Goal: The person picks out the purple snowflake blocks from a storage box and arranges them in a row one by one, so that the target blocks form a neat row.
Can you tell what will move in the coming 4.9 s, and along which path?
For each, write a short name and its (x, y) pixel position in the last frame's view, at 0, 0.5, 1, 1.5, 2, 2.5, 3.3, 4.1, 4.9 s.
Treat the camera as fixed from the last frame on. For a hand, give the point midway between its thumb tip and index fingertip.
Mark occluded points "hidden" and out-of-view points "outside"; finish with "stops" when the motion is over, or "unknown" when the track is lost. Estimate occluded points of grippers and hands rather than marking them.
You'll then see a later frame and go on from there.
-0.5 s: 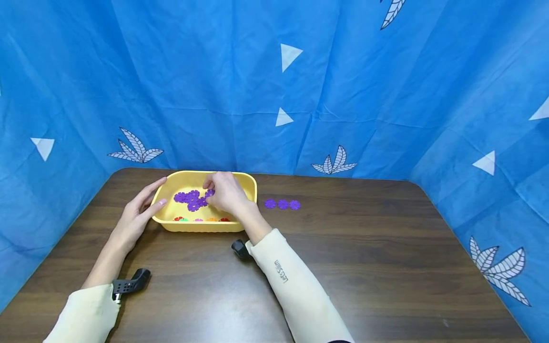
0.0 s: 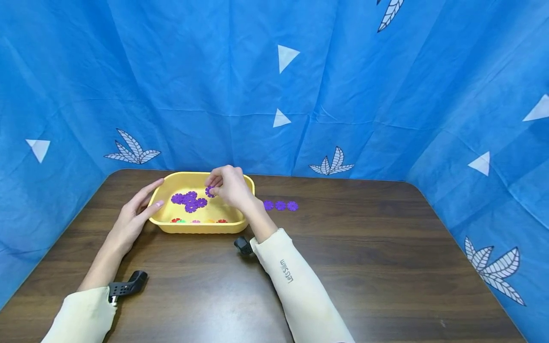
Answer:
purple snowflake block: (210, 191) (228, 182) (259, 179) (290, 188) (305, 204) stops
right hand: (206, 189) (224, 177) (257, 175) (289, 183) (304, 200) (304, 204) (297, 191) (251, 174) (201, 184)

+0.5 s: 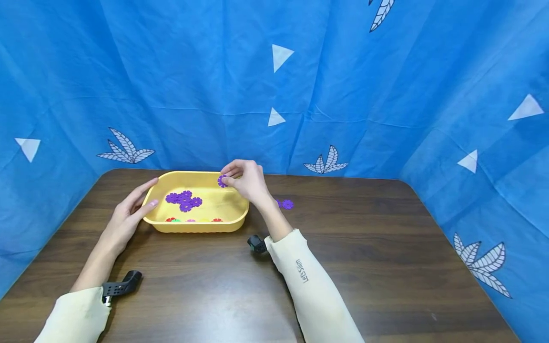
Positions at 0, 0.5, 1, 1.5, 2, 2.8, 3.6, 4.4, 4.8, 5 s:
purple snowflake block: (223, 181) (254, 178) (285, 186) (300, 202) stops
right hand: (219, 176) (252, 174) (284, 181) (299, 198) (299, 202) (292, 190) (246, 172) (196, 183) (191, 202) (189, 205)

